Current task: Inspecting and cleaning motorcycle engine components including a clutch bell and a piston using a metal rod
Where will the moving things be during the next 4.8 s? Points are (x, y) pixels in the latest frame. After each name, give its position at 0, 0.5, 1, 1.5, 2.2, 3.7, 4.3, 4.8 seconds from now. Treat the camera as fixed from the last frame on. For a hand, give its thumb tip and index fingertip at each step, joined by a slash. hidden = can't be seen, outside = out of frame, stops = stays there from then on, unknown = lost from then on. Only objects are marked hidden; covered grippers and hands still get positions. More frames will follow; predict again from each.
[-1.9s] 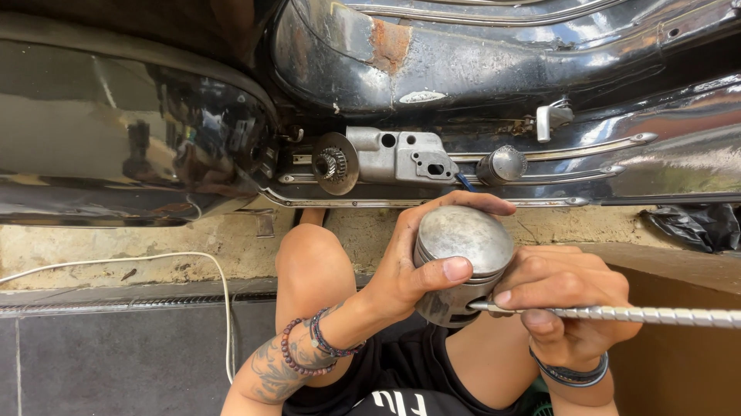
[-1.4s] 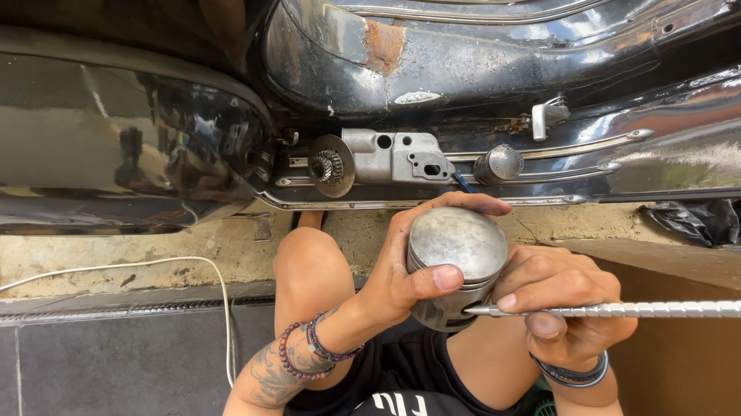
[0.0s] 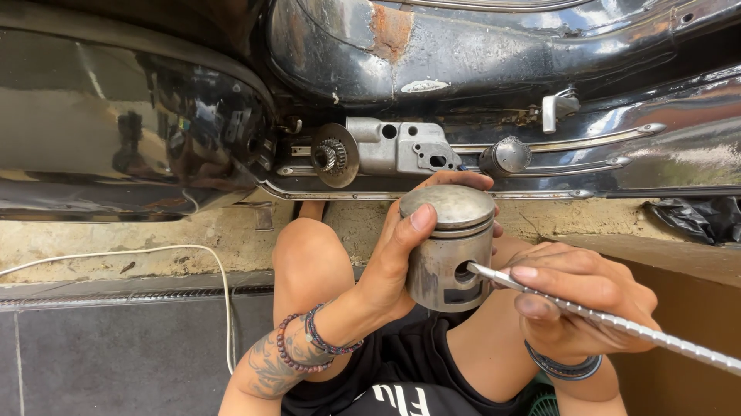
large silver piston: (448, 247) (449, 246) (454, 251) (461, 252) (464, 246) (443, 255) (440, 259) (434, 240)
long metal screwdriver rod: (614, 321) (609, 307) (613, 287) (614, 273) (622, 324) (622, 345) (614, 349) (621, 296)
left hand: (432, 212)/(486, 186) (437, 211)/(485, 185) (448, 215)/(496, 197) (466, 252)/(495, 199) (487, 287)/(491, 199) (459, 319)/(463, 203) (465, 324)/(456, 205) (439, 266)/(452, 180)
right hand: (531, 300)/(534, 272) (525, 282)/(518, 260) (529, 275)/(599, 277) (551, 290)/(514, 278) (589, 331)/(543, 298) (586, 342)/(556, 310) (562, 335)/(528, 311) (610, 305)/(562, 276)

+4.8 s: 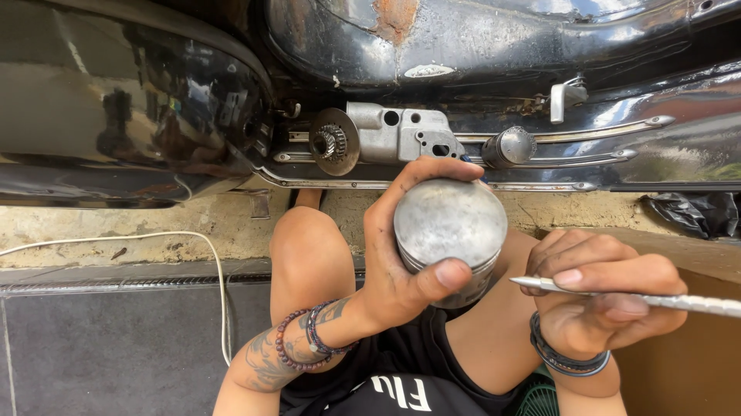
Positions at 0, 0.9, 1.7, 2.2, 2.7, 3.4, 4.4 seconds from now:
large silver piston: (450, 237) (461, 217) (458, 200) (488, 231) (475, 235) (469, 241) (467, 242)
long metal screwdriver rod: (643, 298) (640, 284) (639, 304) (627, 316) (613, 319) (595, 326) (587, 335)
left hand: (459, 266)/(469, 172) (426, 160)/(488, 163) (401, 157)/(482, 158) (463, 213)/(480, 176) (469, 216)/(483, 191) (470, 220)/(480, 201) (472, 223)/(483, 198)
right hand: (632, 308)/(578, 275) (626, 286)/(586, 260) (595, 281)/(604, 246) (574, 276)/(565, 251) (550, 266)/(563, 254) (536, 276)/(551, 264) (531, 276)/(544, 265)

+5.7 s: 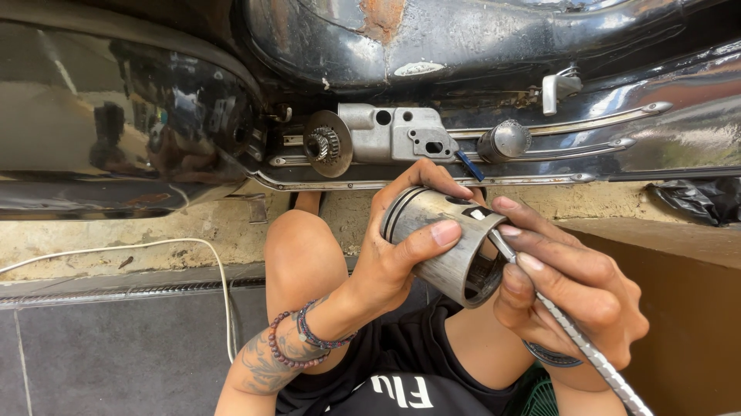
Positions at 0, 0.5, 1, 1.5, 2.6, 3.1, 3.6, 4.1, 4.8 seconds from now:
large silver piston: (447, 244) (447, 246) (448, 246) (449, 247) (456, 249) (443, 242) (445, 245) (452, 228) (432, 240)
long metal screwdriver rod: (572, 330) (568, 334) (576, 335) (576, 335) (625, 323) (620, 287) (629, 279) (618, 285) (623, 266)
left hand: (451, 229)/(459, 201) (447, 225)/(459, 201) (453, 232)/(458, 202) (454, 235)/(461, 204) (434, 219)/(466, 204) (434, 226)/(451, 195) (444, 230)/(444, 191) (451, 255)/(441, 182) (395, 204)/(425, 186)
right hand: (515, 272)/(531, 268) (512, 272)/(529, 268) (518, 271)/(535, 267) (516, 274)/(535, 271) (589, 309)/(601, 278) (601, 271)/(604, 250) (626, 273)/(608, 240) (566, 253)/(585, 229) (597, 255)/(585, 225)

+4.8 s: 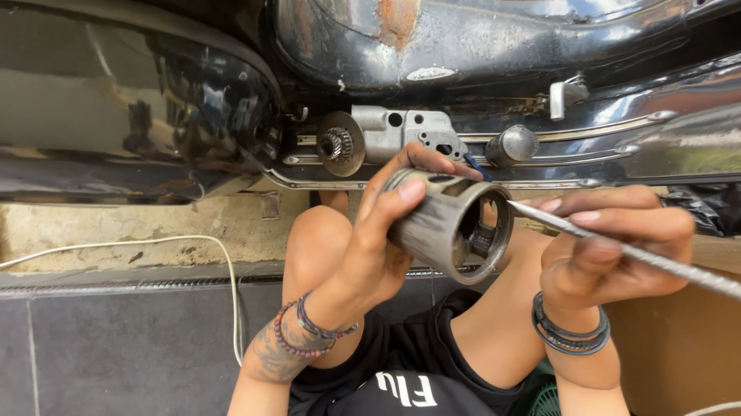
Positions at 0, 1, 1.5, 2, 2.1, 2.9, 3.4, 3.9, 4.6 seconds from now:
large silver piston: (449, 224) (250, 227) (446, 271) (336, 148) (371, 159) (483, 284) (474, 265) (485, 266) (458, 253)
long metal screwdriver rod: (631, 251) (397, 175) (572, 153) (673, 158) (676, 147) (637, 338) (578, 360) (569, 365) (567, 333)
left hand: (417, 187)/(443, 175) (202, 192)/(260, 177) (430, 242)/(444, 247) (296, 120)/(328, 110) (331, 134)/(356, 119) (472, 235)/(484, 248) (457, 220)/(479, 231) (474, 226)/(506, 226) (429, 236)/(464, 223)
right hand: (607, 237)/(594, 214) (402, 212)/(408, 241) (620, 124)/(576, 150) (691, 139)/(629, 144) (701, 136)/(627, 126) (612, 321)/(581, 298) (561, 352)/(518, 319) (545, 349)/(518, 316) (504, 296)/(498, 280)

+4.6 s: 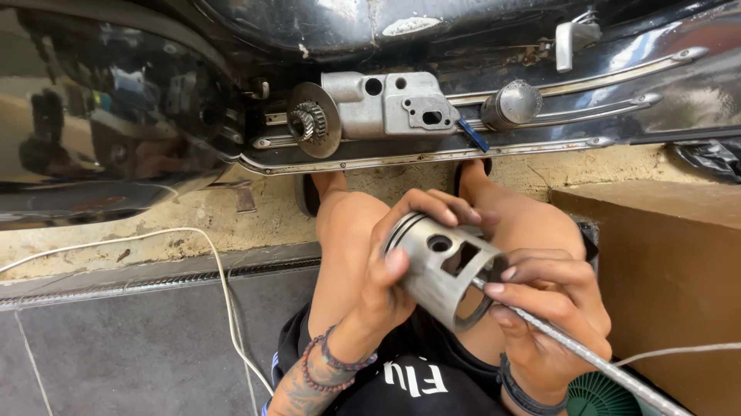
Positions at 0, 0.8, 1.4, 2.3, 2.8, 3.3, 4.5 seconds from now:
large silver piston: (445, 268) (433, 284) (431, 289) (429, 284) (427, 282) (431, 283) (425, 282)
long metal screwdriver rod: (579, 349) (605, 344) (610, 327) (579, 353) (595, 346) stops
left hand: (406, 253)/(451, 225) (437, 310)/(435, 246) (437, 315)/(430, 249) (425, 279)/(436, 252) (424, 272)/(434, 249) (429, 273)/(439, 251) (418, 269)/(435, 250)
right hand: (503, 307)/(497, 283) (507, 310)/(493, 303) (499, 308)/(482, 303) (488, 322)/(490, 319) (479, 315)/(483, 313) (489, 315)/(487, 311) (489, 322)/(485, 320)

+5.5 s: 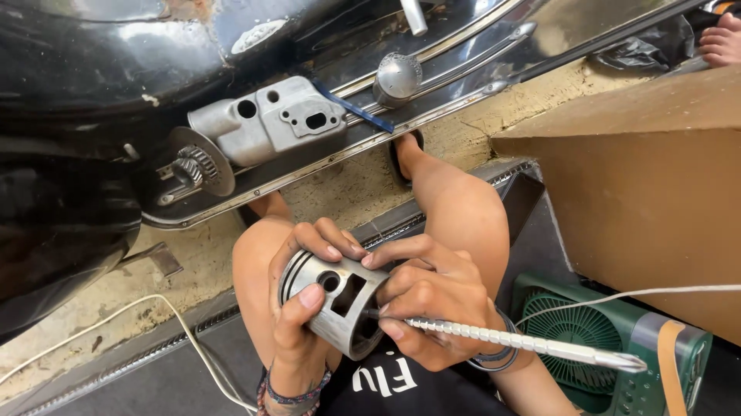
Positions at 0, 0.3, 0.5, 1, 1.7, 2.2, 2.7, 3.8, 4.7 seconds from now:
large silver piston: (336, 303) (340, 294) (335, 293) (356, 285) (353, 284) (339, 300) (334, 303) (332, 294) (324, 295)
long metal screwdriver rod: (504, 339) (501, 333) (493, 324) (519, 320) (512, 317) (499, 323) (513, 332) (504, 322) (510, 312)
left hand: (318, 291)/(333, 265) (320, 282)/(335, 258) (315, 281)/(331, 257) (333, 270)/(350, 248) (334, 271)/(349, 247) (329, 289)/(345, 260) (324, 290)/(342, 260) (325, 282)/(335, 254) (311, 281)/(328, 254)
right hand: (389, 322)/(389, 318) (387, 315)/(387, 311) (384, 316)/(379, 314) (409, 306)/(403, 304) (407, 309)/(398, 301) (397, 319)/(390, 315) (420, 317)/(414, 313) (389, 295)/(381, 282) (395, 305)/(393, 291)

